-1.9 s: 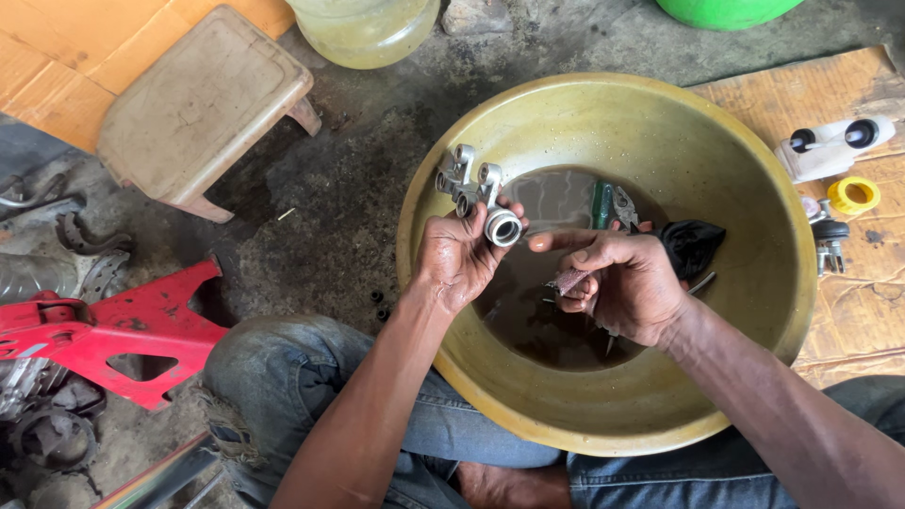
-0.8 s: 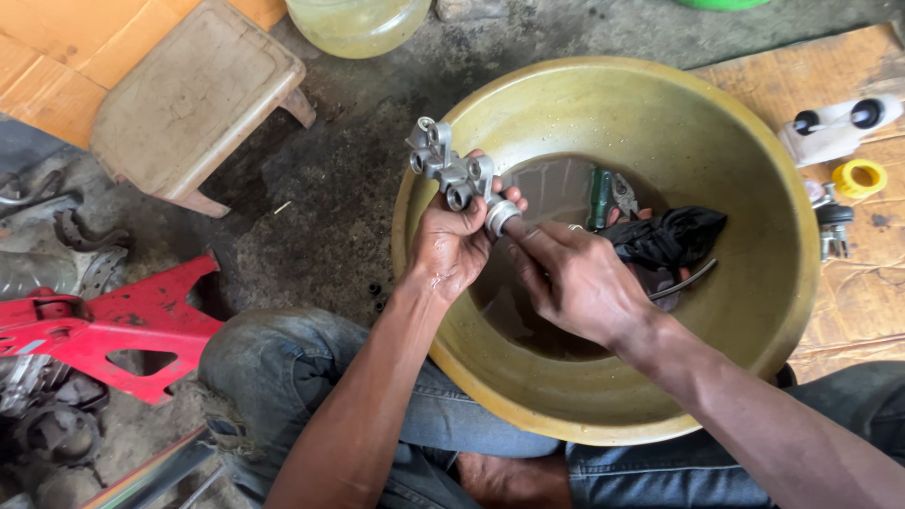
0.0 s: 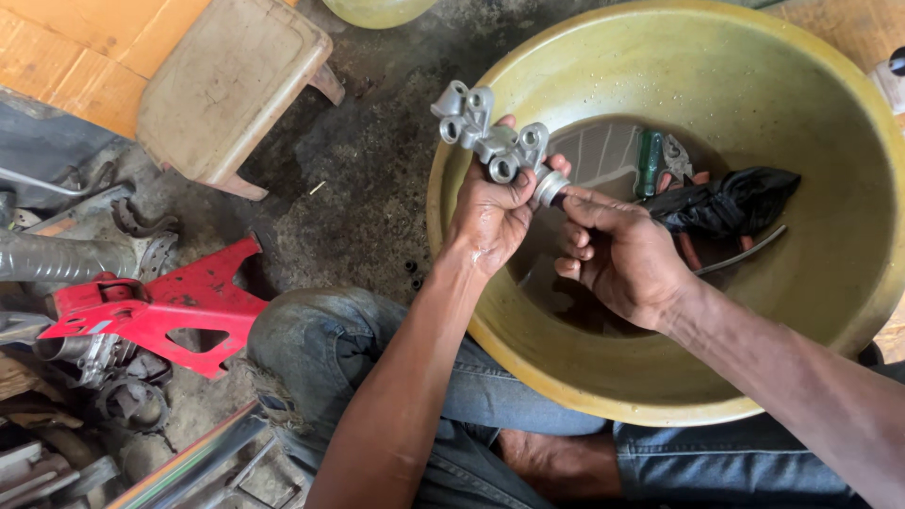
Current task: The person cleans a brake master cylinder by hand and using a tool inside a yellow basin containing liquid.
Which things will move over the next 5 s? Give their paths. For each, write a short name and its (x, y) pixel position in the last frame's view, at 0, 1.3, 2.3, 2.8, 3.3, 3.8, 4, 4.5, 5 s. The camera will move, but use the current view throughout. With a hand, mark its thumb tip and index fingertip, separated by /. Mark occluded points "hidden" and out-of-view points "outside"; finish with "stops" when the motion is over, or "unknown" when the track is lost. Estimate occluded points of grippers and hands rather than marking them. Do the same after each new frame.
silver brake master cylinder: (498, 146) (482, 169) (487, 167) (482, 165) (483, 165) (477, 164) (474, 164) (505, 155) (492, 173)
small piece of reddish sandpaper: (561, 199) hidden hidden hidden hidden hidden (535, 218) (579, 206) (555, 234)
left hand: (533, 177)/(511, 117) (515, 173)/(506, 127) (516, 164)/(515, 134) (503, 157)/(513, 131) (506, 158)/(510, 132) (499, 153)/(501, 127) (489, 150)/(497, 123) (525, 143)/(539, 140) (483, 120)/(489, 131)
right hand: (561, 218)/(543, 209) (557, 251)/(544, 230) (549, 251)/(535, 230) (556, 257)/(540, 230) (546, 254)/(530, 234) (539, 244)/(528, 218) (555, 230)/(531, 215) (603, 213)/(590, 218) (585, 237)/(549, 235)

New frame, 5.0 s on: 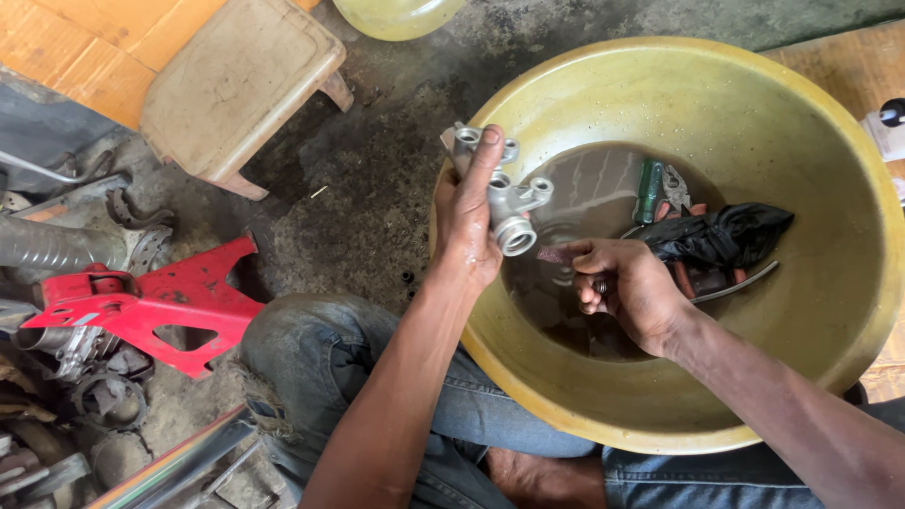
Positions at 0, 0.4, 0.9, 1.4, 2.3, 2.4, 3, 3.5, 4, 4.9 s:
silver brake master cylinder: (498, 191) (465, 184) (454, 188) (457, 186) (457, 183) (457, 182) (454, 190) (454, 191) (447, 185) (408, 187)
small piece of reddish sandpaper: (556, 254) (539, 279) (526, 233) (524, 239) (523, 229) (524, 228) (527, 234) (530, 239) (513, 232) (482, 220)
left hand: (493, 140)/(496, 150) (451, 138)/(455, 148) (448, 141)/(419, 161) (454, 146)/(421, 158) (449, 144)/(413, 161) (452, 147)/(418, 163) (449, 155)/(412, 171) (446, 159)/(421, 168) (438, 154)/(415, 169) (383, 156)/(373, 169)
right hand: (585, 260)/(549, 255) (559, 290)/(532, 275) (563, 256)/(536, 222) (541, 261)/(517, 228) (533, 247)/(510, 230) (538, 246)/(515, 229) (570, 252)/(530, 224) (531, 254)/(509, 236) (538, 249)/(520, 226) (495, 240)/(477, 225)

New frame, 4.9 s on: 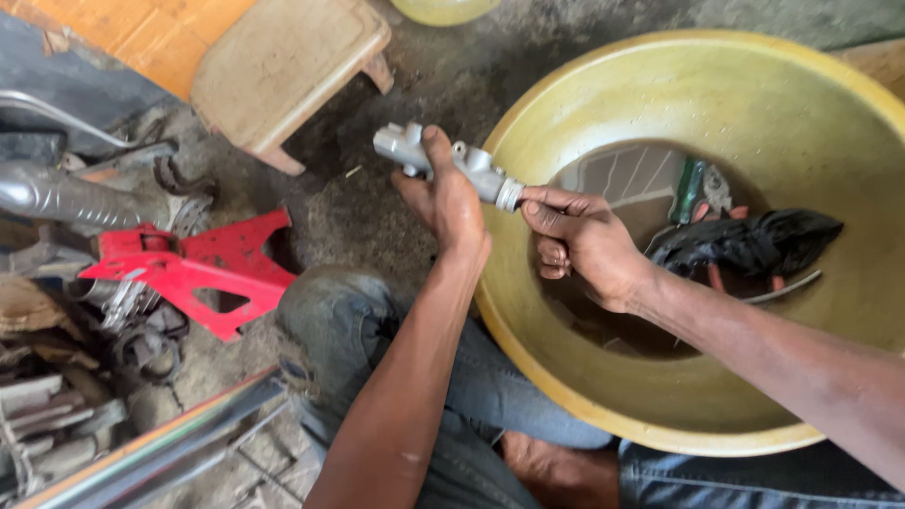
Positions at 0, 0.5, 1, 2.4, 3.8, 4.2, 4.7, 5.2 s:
silver brake master cylinder: (448, 164) (447, 172) (437, 183) (457, 178) stops
small piece of reddish sandpaper: (520, 202) hidden hidden (557, 281) (570, 278) (538, 247) (508, 219) (508, 221)
left hand: (429, 131)/(415, 145) (389, 146)/(411, 147) (376, 147)/(413, 151) (396, 137)/(433, 138) (402, 121)/(440, 130) (389, 121)/(436, 126) (380, 140)/(416, 137) (388, 145)/(423, 136)
right hand: (531, 223)/(514, 206) (537, 218)/(512, 208) (524, 239)/(502, 223) (578, 277)/(567, 269) (566, 262)/(546, 243) (551, 249)/(542, 242) (529, 246)/(517, 216) (516, 243)/(504, 227)

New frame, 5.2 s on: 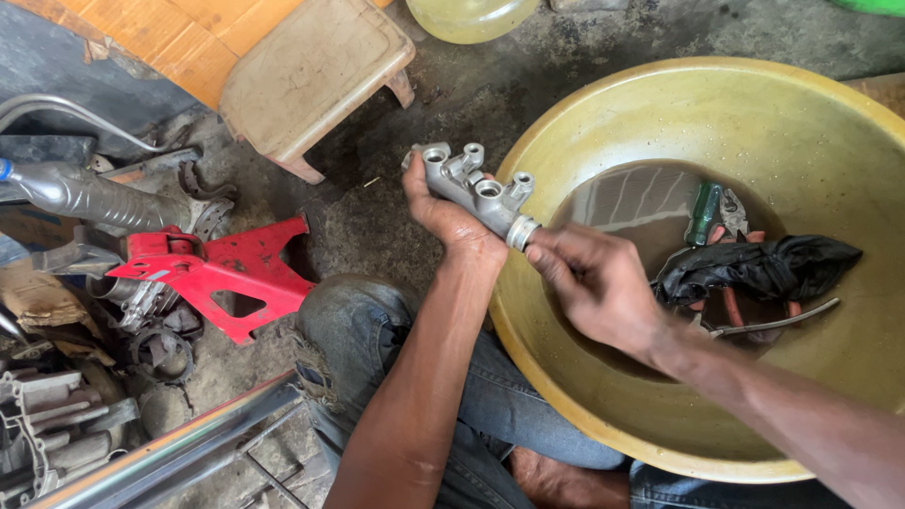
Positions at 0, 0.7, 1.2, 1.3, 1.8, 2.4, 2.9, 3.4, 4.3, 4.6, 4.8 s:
silver brake master cylinder: (477, 192) (463, 191) (460, 190) (470, 193) (471, 192) (463, 189) (463, 194) (459, 191) (492, 149) (493, 140) (496, 143)
small piece of reddish sandpaper: (527, 240) (525, 242) hidden hidden hidden hidden (525, 247) (526, 244) (561, 194) (568, 180) hidden
left hand: (412, 163)/(446, 156) (403, 157)/(437, 155) (405, 153)/(440, 159) (413, 159)/(446, 153) (414, 159)/(448, 161) (411, 156)/(441, 158) (406, 157)/(438, 157) (405, 162)/(440, 162) (486, 163)/(482, 112) (508, 155)/(464, 153) (519, 157)/(449, 147)
right hand: (535, 261)/(523, 245) (533, 259)/(517, 238) (533, 262)/(517, 245) (562, 267)/(532, 227) (538, 262)/(516, 249) (529, 263)/(512, 238) (542, 269)/(526, 244) (534, 264)/(516, 247) (579, 215)/(554, 194) (565, 210)/(553, 178) (589, 221)/(565, 194)

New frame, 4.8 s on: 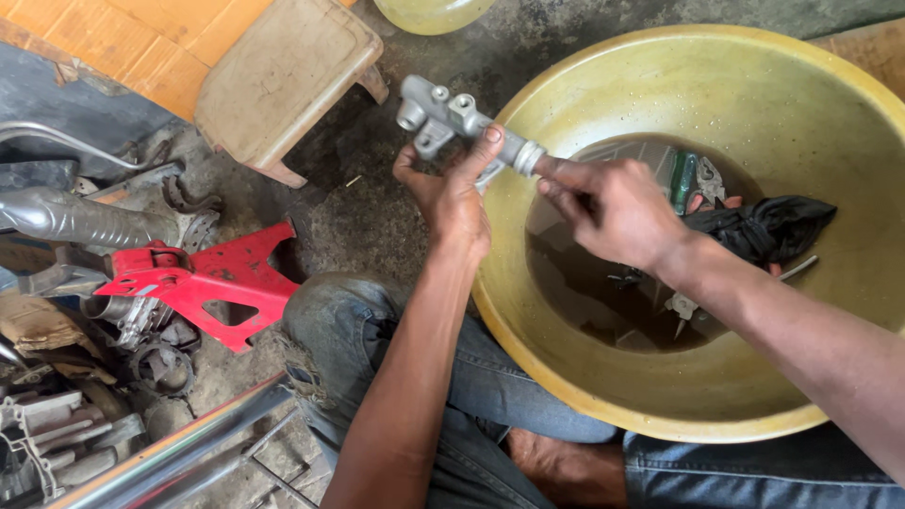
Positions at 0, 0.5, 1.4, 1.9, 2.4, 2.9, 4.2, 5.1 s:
silver brake master cylinder: (467, 127) (462, 126) (473, 136) (465, 131) (453, 148) (462, 161) (482, 153) (503, 154)
left hand: (489, 140)/(421, 135) (485, 148)/(463, 83) (506, 155)/(464, 130) (499, 152)/(465, 119) (430, 175)/(458, 130) (437, 177)/(464, 146) (516, 137)/(497, 140) (521, 161)/(542, 154)
right hand: (565, 198)/(540, 173) (552, 178)/(532, 177) (578, 210)/(543, 185) (595, 195)/(560, 166) (587, 263)/(594, 264) (571, 263)/(564, 248) (559, 208)/(549, 183) (582, 172)/(576, 172)

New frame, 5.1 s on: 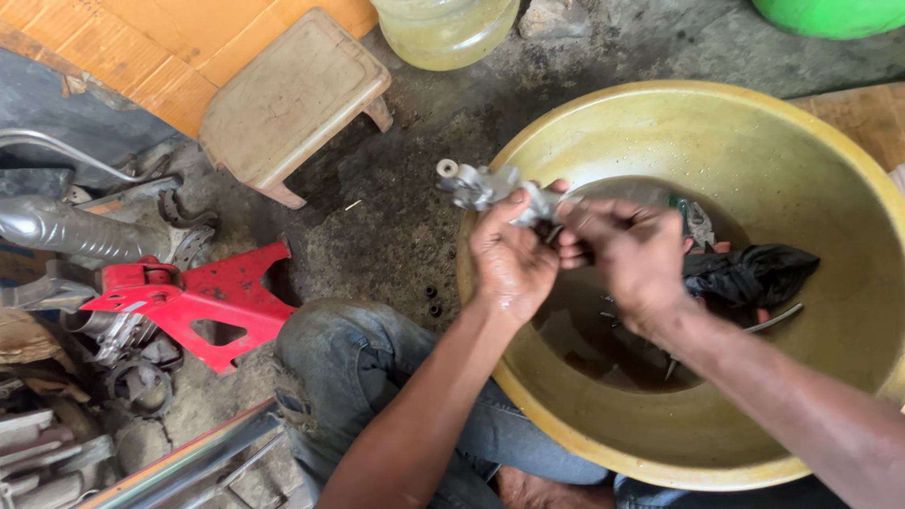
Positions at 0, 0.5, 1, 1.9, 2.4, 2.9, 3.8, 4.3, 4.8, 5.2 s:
silver brake master cylinder: (502, 195) (447, 192) (459, 193) (453, 198) (460, 196) (462, 195) (457, 195) (454, 192) (466, 198) (443, 192)
small piece of reddish sandpaper: (534, 242) (529, 248) (520, 243) (512, 236) hidden hidden (525, 246) (513, 246) (511, 261) (512, 251)
left hand: (519, 203)/(539, 196) (426, 176)/(463, 180) (463, 202)/(483, 186) (460, 191)/(470, 189) (470, 191)/(480, 186) (482, 197)/(489, 190) (460, 190)/(471, 176) (453, 196)/(470, 181) (466, 201)/(484, 190) (444, 196)/(460, 181)
right hand: (577, 216)/(571, 215) (567, 268)/(539, 241) (545, 274)/(524, 243) (544, 268)/(512, 243) (544, 268)/(514, 233) (548, 263)/(527, 260) (570, 250)/(541, 250) (561, 302)/(519, 246) (558, 306)/(501, 257) (560, 279)/(524, 245)

